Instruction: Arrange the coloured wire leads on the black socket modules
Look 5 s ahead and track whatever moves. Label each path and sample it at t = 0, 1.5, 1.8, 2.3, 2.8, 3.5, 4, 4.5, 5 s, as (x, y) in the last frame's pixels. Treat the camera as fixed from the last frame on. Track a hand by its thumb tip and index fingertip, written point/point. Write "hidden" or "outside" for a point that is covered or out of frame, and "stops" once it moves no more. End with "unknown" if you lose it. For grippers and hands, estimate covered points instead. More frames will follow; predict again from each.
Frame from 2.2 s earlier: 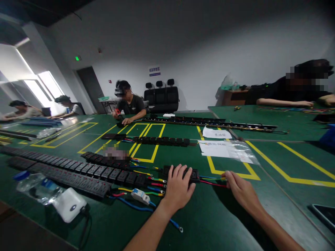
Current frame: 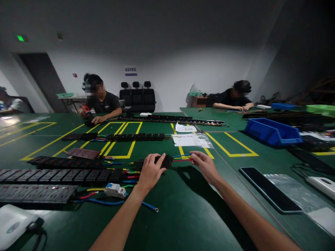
left hand: (163, 168)/(166, 154) (163, 165)/(168, 155) (160, 164)/(164, 153) (158, 163)/(163, 152) (158, 164)/(163, 152) (156, 163)/(160, 151) (157, 162)/(159, 150) (161, 163)/(163, 152) (163, 162)/(164, 152)
right hand: (192, 155)/(190, 153) (195, 154)/(194, 151) (197, 153)/(196, 154) (195, 153)/(193, 154) (196, 153)/(194, 152) (193, 160)/(190, 156) (185, 171)/(182, 156) (182, 172)/(178, 163) (195, 160)/(195, 147)

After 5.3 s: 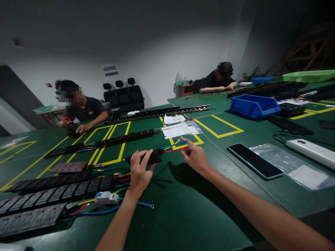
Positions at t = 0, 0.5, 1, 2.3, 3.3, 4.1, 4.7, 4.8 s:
right hand: (183, 151)/(179, 140) (177, 158)/(173, 152) (181, 152)/(180, 138) (183, 148)/(179, 139) (182, 151)/(179, 145) (179, 146)/(186, 148) (185, 141)/(185, 142) (184, 142)/(184, 143)

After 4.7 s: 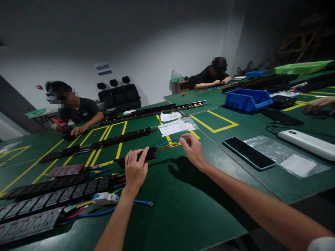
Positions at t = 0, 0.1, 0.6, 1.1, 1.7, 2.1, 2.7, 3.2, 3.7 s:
right hand: (181, 138)/(181, 139) (180, 139)/(181, 140) (175, 143)/(181, 147) (181, 138)/(178, 142) (177, 141)/(178, 144) (177, 143)/(177, 146) stops

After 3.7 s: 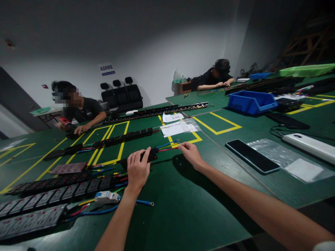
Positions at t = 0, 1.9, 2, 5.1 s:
right hand: (179, 146)/(179, 149) (185, 140)/(182, 140) (185, 139)/(182, 140) unknown

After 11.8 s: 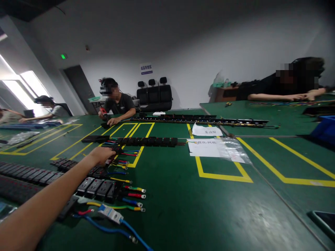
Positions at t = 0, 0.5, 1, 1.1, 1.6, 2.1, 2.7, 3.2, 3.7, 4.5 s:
dark red socket module with coloured leads: (97, 160) (135, 178) (131, 180) (131, 179) (130, 180) (128, 189) (132, 188) stops
left hand: (107, 161)/(114, 158) (170, 166)/(171, 155) (171, 173)/(162, 157) (171, 173)/(162, 157) (164, 172)/(162, 159) (161, 173)/(159, 164) (163, 177)/(158, 169) stops

